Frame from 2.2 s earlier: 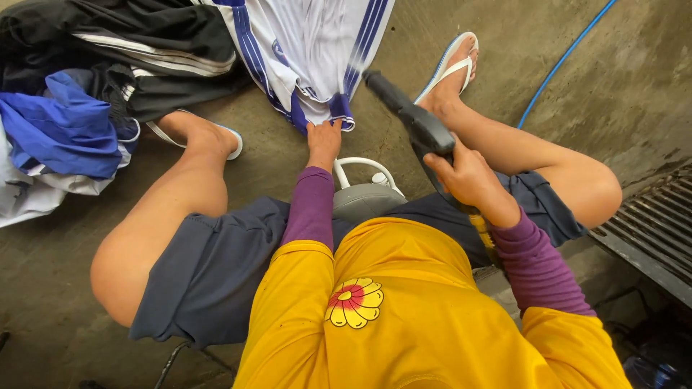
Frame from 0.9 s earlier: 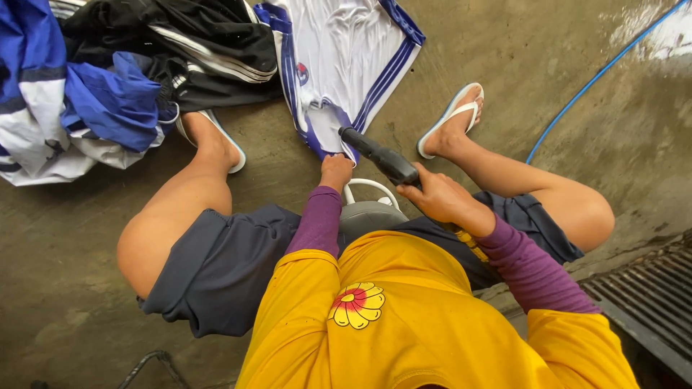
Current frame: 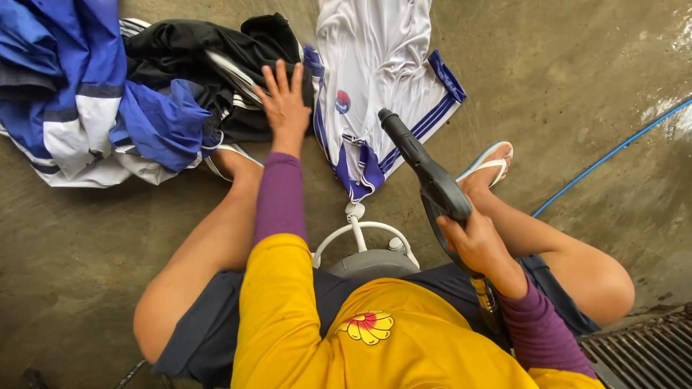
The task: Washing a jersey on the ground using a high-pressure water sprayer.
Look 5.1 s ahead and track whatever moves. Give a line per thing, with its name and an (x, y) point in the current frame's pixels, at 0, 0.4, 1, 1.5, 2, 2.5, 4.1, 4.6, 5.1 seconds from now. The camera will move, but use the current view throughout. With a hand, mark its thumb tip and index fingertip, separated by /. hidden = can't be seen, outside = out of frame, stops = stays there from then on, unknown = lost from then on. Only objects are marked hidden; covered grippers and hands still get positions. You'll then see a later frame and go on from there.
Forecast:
white jersey with blue trim: (376, 76) (376, 76) (372, 89) (370, 95) (370, 96) (380, 109) (476, 242) (429, 74) outside
black pressure washer spray gun: (435, 184) (431, 190) (427, 209) (405, 202) (399, 212) (467, 199) (443, 210) stops
black garment with white stripes: (222, 73) (75, 131) (59, 216) stops
blue and white jacket: (86, 97) (37, 51) (44, 121) stops
left hand: (298, 105)/(297, 69) (113, 144)/(116, 148) (377, 190)/(371, 161) (368, 189)/(368, 188) (370, 194)/(370, 189) (364, 182)/(364, 183) (184, 151)/(147, 141) outside outside
right hand: (442, 217)/(444, 211) (434, 215)/(438, 199) (434, 243)/(445, 214) (409, 239)/(421, 210) (404, 246)/(418, 218) (458, 195)/(474, 186) outside unknown

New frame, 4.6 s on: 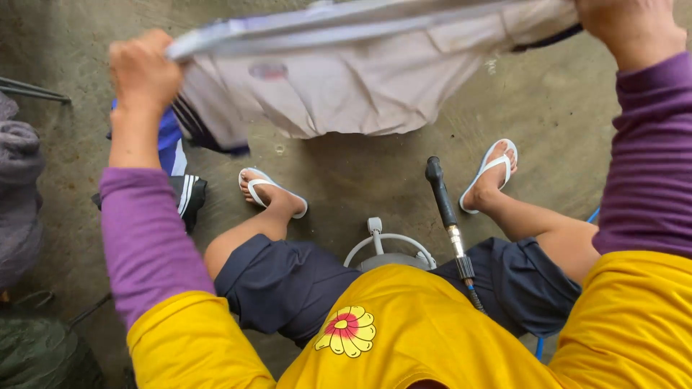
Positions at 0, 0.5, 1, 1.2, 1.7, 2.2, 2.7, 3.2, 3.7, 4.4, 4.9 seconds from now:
white jersey with blue trim: (357, 70) (326, 16) (347, 93) (348, 89) (346, 96) (349, 109) (344, 117) (354, 127) stops
black pressure washer spray gun: (446, 205) (446, 205) (442, 203) (445, 202) (534, 160) (459, 191) (398, 201) (398, 216) (378, 224) (373, 227) (391, 225)
left hand: (173, 54)/(171, 53) (135, 62)/(164, 34) (300, 155)/(305, 146) (354, 142)/(354, 132) (366, 133)/(365, 129) (382, 192)/(382, 183) (378, 201)/(383, 189) (379, 211)/(381, 195) (384, 214)/(386, 199) (393, 215)/(393, 200) (388, 215)/(390, 195)

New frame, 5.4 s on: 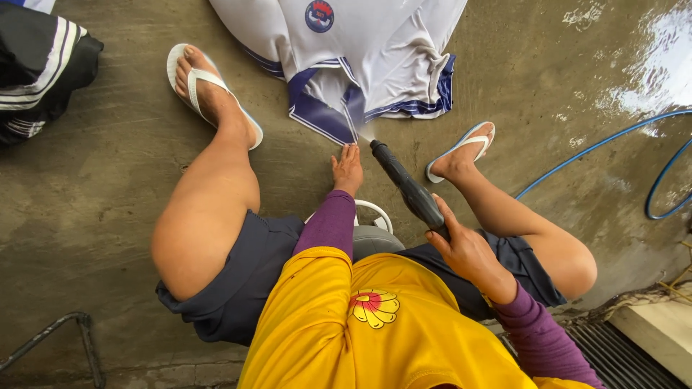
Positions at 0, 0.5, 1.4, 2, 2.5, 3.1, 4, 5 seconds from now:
white jersey with blue trim: (357, 43) (357, 35) (360, 17) (374, 38) (374, 38) (374, 38) (361, 36) (362, 33)
black pressure washer spray gun: (415, 197) (423, 210) (403, 220) (368, 229) (351, 257) (385, 238) (407, 191) (429, 197)
left hand: (351, 164)/(360, 145) (350, 161)/(358, 145) (365, 150)/(366, 150) (290, 168)/(325, 156) (278, 197)/(303, 176) (319, 163)/(338, 149) (350, 162)/(345, 135) (354, 159)/(348, 139)
right hand: (429, 233)/(439, 193) (440, 253)/(449, 209) (430, 275)/(435, 222) (399, 285)/(403, 229) (385, 307)/(384, 254) (406, 295)/(415, 238) (427, 228)/(432, 186) (449, 240)/(457, 195)

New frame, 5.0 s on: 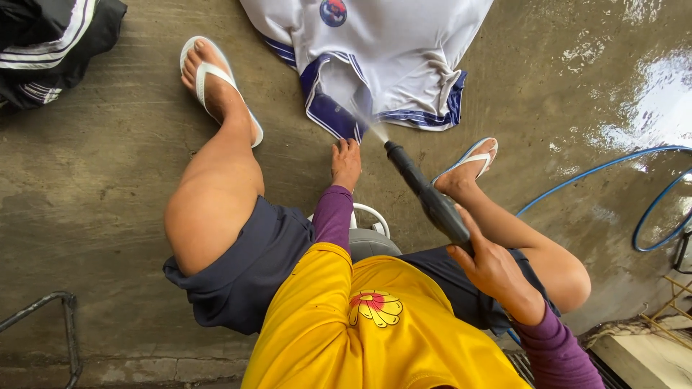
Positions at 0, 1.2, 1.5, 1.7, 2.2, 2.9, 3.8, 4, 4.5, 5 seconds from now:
white jersey with blue trim: (378, 43) (370, 44) (371, 47) (374, 46) (371, 49) (370, 46) (370, 42) (379, 4) (376, 35) (373, 28)
black pressure washer spray gun: (435, 203) (439, 173) (431, 179) (405, 192) (396, 192) (389, 175) (381, 148) (376, 155) (376, 142) (382, 141)
left hand: (359, 164)/(354, 144) (354, 148)/(357, 151) (353, 154)/(359, 155) (355, 153)/(360, 156) (354, 153)/(357, 158) (351, 155)/(355, 159) (351, 128)/(341, 121) (309, 82)/(301, 63) (346, 99)/(345, 96) (344, 118)/(345, 106)
right hand: (451, 246)/(462, 204) (444, 213)/(464, 172) (433, 220)/(452, 175) (418, 231)/(430, 189) (412, 232)/(421, 187) (402, 220)/(416, 172) (392, 191)/(407, 142) (390, 192)/(399, 142) (384, 187)/(399, 140) (388, 188)/(406, 139)

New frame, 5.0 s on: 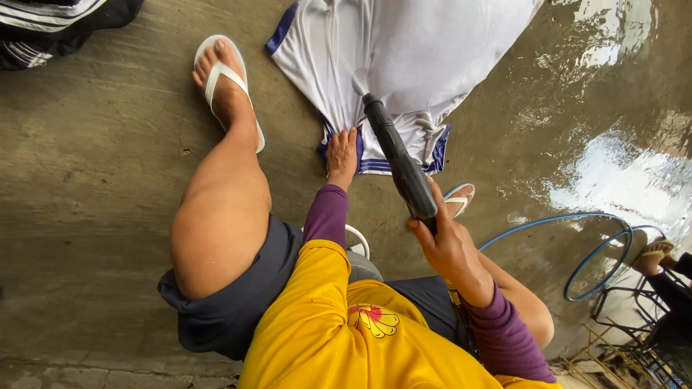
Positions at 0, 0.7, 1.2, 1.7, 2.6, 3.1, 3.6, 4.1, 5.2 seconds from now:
black pressure washer spray gun: (409, 175) (409, 173) (387, 191) (385, 195) (390, 181) (405, 162) (402, 163) (409, 163) (389, 164)
left hand: (351, 139)/(354, 128) (343, 148)/(344, 139) (341, 162)/(343, 150) (341, 163)/(342, 148) (341, 165)/(342, 149) (342, 158)/(345, 143) stops
right hand: (409, 221)/(430, 178) (409, 202)/(429, 161) (396, 225)/(405, 186) (398, 234)/(408, 191) (396, 222)/(409, 178) (405, 201)/(426, 159) (402, 201)/(421, 157) (407, 199)/(426, 155) (392, 196)/(405, 159)

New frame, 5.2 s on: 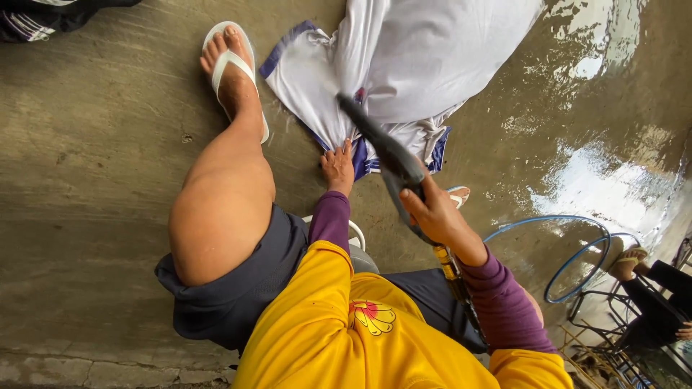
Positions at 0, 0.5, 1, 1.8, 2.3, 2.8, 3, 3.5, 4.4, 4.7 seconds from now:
black pressure washer spray gun: (398, 162) (403, 155) (411, 154) (410, 167) (408, 172) (404, 179) (403, 177) (382, 179) (396, 191) (384, 214)
left hand: (343, 153)/(348, 141) (343, 152)/(348, 140) (343, 153)/(348, 140) (342, 153)/(347, 140) (342, 153)/(347, 141) (342, 154)/(347, 141) (341, 153)/(346, 140) (343, 154)/(346, 148) (339, 162)/(343, 149) (339, 172)/(341, 161)
right hand: (400, 193)/(413, 158) (412, 176)/(414, 178) (418, 180)/(417, 177) (408, 190)/(414, 190) (409, 208)/(426, 166) (403, 216)/(421, 173) (403, 215)/(420, 172) (389, 216)/(401, 173) (394, 225)/(409, 180) (397, 253)/(407, 208)

